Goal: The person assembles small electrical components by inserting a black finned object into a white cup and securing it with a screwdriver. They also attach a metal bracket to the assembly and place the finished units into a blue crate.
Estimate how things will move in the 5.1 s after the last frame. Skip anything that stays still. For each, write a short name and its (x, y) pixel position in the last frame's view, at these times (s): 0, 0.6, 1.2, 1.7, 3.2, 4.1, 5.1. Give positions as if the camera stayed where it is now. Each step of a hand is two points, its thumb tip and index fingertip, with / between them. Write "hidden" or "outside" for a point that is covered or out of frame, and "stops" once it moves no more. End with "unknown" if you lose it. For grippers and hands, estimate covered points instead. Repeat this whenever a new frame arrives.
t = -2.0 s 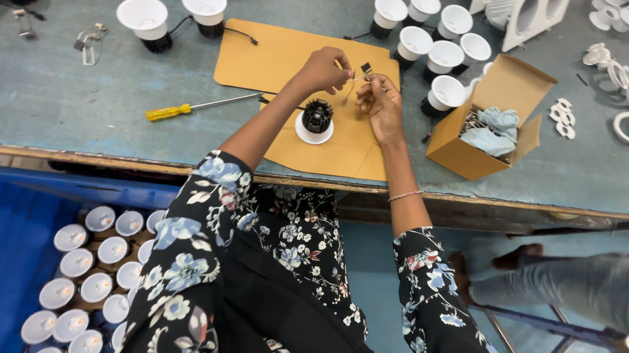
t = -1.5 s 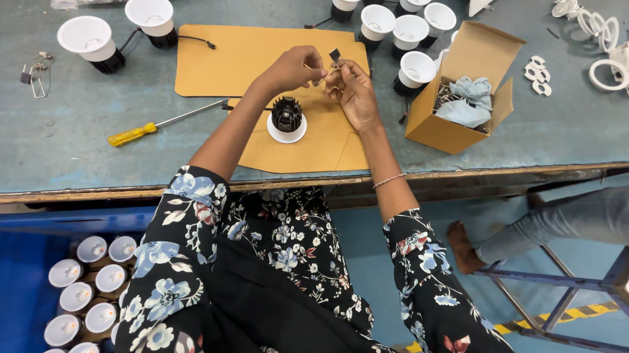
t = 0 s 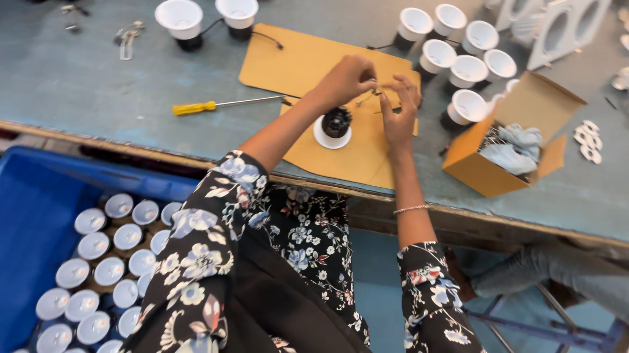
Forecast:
single metal spring clip: hidden hidden hidden hidden hidden (398, 104) (411, 128)
tangled metal spring clips: (375, 91) (382, 93) (385, 95) (390, 91) (393, 92) (375, 117) (349, 100)
left hand: (374, 86)/(371, 81) (384, 82)/(372, 87) (385, 76)/(379, 87) (378, 99)/(378, 90) (384, 87)/(370, 97) (370, 114)/(359, 110) (382, 115)/(376, 109)
right hand: (383, 94)/(390, 86) (385, 89)/(388, 95) (392, 89)/(389, 93) (394, 88)/(391, 91) (411, 86)/(400, 90) (420, 90)/(411, 88) (412, 125)/(412, 118)

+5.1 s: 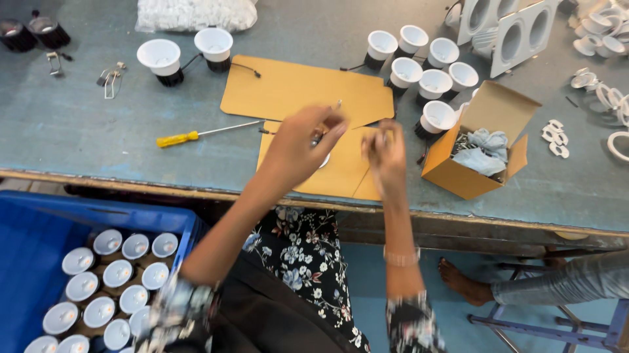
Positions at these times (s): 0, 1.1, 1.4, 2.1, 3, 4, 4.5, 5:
black finned downlight with white rim: (320, 147) (320, 147) (320, 147) (320, 147) (319, 160) (340, 177) (345, 177) (353, 172)
single metal spring clip: (379, 140) (331, 218) (334, 225) (337, 232) (348, 237) (334, 197) (336, 193) (334, 190)
left hand: (344, 132)/(340, 127) (332, 224)/(332, 208) (334, 227)/(336, 216) (339, 222)/(337, 220) (315, 173)/(317, 142) (319, 186)/(335, 171) (337, 180)/(339, 173) (334, 180)/(336, 175)
right hand: (380, 137)/(379, 131) (340, 224)/(339, 223) (337, 228)/(339, 224) (341, 242)/(334, 228) (348, 247)/(339, 242) (339, 196)/(327, 198) stops

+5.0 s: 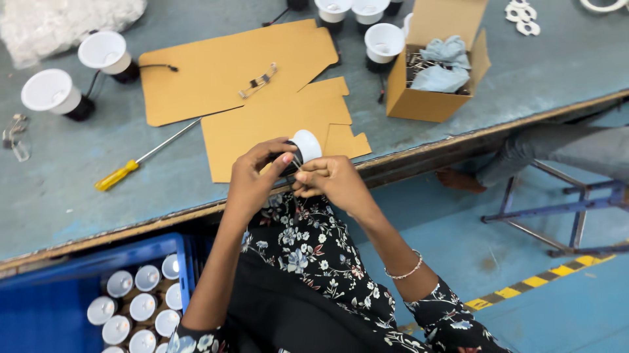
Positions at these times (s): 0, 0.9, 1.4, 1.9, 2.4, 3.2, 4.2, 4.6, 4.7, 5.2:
black finned downlight with white rim: (299, 151) (297, 155) (299, 182) (286, 249) stops
single metal spring clip: (297, 165) (303, 164) (306, 187) (289, 242) (285, 246) (281, 248) (284, 250) (284, 251) (285, 250) (284, 245)
left hand: (289, 157)/(292, 150) (295, 165)/(296, 153) (293, 198)/(294, 187) (283, 247)/(285, 237) (280, 252)/(278, 243) (279, 254)/(277, 245) (283, 255)/(282, 252) (284, 255)/(282, 252) (284, 255)/(283, 251) (281, 251)/(279, 243)
right hand: (300, 174)/(295, 176) (310, 172)/(312, 161) (305, 204)/(293, 178) (291, 250)/(284, 239) (289, 252)/(281, 240) (285, 251)/(282, 248) (290, 250)/(287, 248) (292, 248)/(288, 248) (290, 250)/(287, 247) (288, 247)/(283, 245)

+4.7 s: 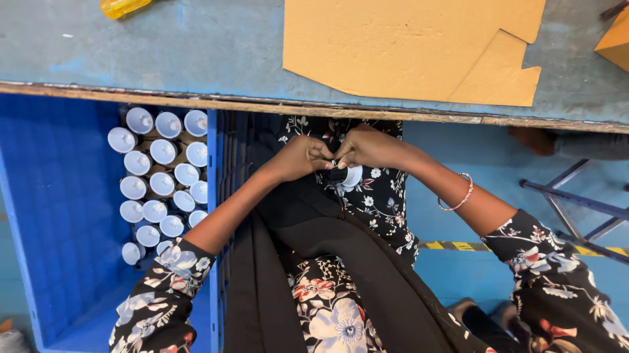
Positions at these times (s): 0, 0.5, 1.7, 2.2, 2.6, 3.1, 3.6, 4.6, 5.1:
black finned downlight with white rim: (341, 174) (338, 168) (338, 170) (435, 58) (426, 25) (400, 49) (413, 54) (414, 46) (419, 44)
yellow-handled screwdriver: (126, 6) (126, 6) (126, 6) (126, 6) outside hidden hidden outside outside
single metal spring clip: (334, 163) (334, 157) (349, 170) (463, 59) (432, 45) (412, 63) (424, 71) (426, 59) (430, 55)
left hand: (330, 167)/(330, 163) (330, 163)/(328, 153) (336, 162)/(337, 146) outside outside unknown
right hand: (342, 167)/(337, 161) (339, 161)/(333, 156) (352, 177)/(347, 159) (459, 90)/(473, 57) (425, 66)/(436, 58) (410, 74)/(412, 79) (417, 77)/(422, 87) (411, 77)/(421, 81) (415, 74)/(423, 80)

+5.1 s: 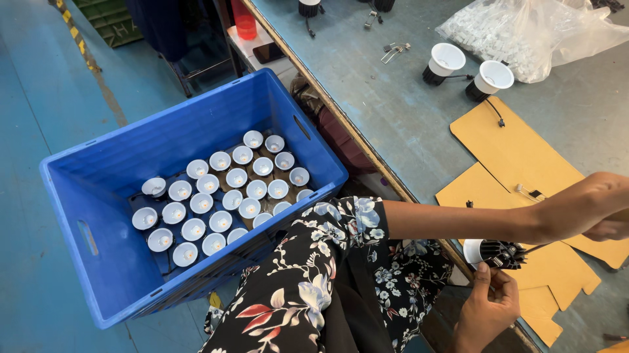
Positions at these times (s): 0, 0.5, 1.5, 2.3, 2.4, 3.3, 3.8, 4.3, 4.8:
black finned downlight with white rim: (493, 254) (492, 256) (495, 251) (494, 249) (494, 249) (492, 256) (493, 263) (480, 263) (480, 261)
yellow-handled screwdriver: (555, 240) (579, 234) (572, 203) (565, 201) (565, 202) (610, 215) (576, 219) (544, 223) (544, 221)
single metal spring clip: (495, 263) (495, 264) (496, 262) (497, 261) (496, 260) (494, 264) (485, 268) (476, 272) (475, 270)
left hand: outside/(600, 229) outside/(610, 238) outside/(606, 189) (628, 140)/(600, 181) (628, 138)/(599, 181) outside/(604, 225) outside/(610, 226) (578, 172)/(560, 212) (579, 168)/(555, 209)
right hand: (483, 264)/(482, 273) (481, 266)/(481, 273) (484, 265)/(485, 270) (483, 263)/(484, 270) (483, 263)/(483, 270) (480, 265)/(479, 273) (480, 272)/(481, 279) (468, 276)/(469, 281) unknown

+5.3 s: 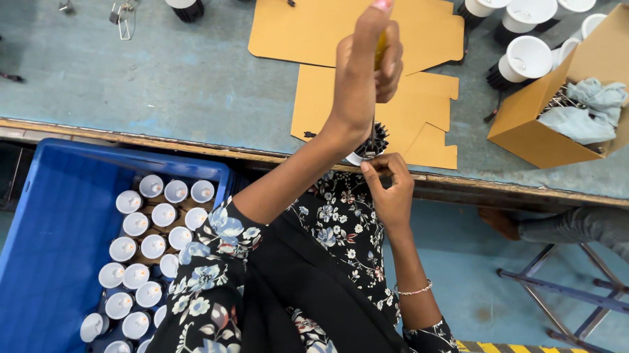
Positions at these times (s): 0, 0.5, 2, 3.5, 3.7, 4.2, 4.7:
black finned downlight with white rim: (369, 143) (365, 148) (363, 96) (357, 100) stops
yellow-handled screwdriver: (376, 83) (385, 79) (212, 71) (222, 45) stops
tangled metal spring clips: (378, 41) (378, 41) (378, 41) (366, 41) (370, 41) (374, 36) (366, 35)
left hand: (376, 4)/(378, 70) (379, 5)/(382, 64) (173, 47)/(184, 45) (366, 44)/(366, 50) (366, 43)/(363, 52) (367, 39)/(359, 60) (358, 26)/(357, 50)
right hand: (365, 162)/(371, 166) (367, 163)/(374, 169) (364, 113)/(377, 71) (371, 46)/(375, 44) (371, 48)/(375, 46) (381, 38)/(385, 42) (374, 38)/(377, 40)

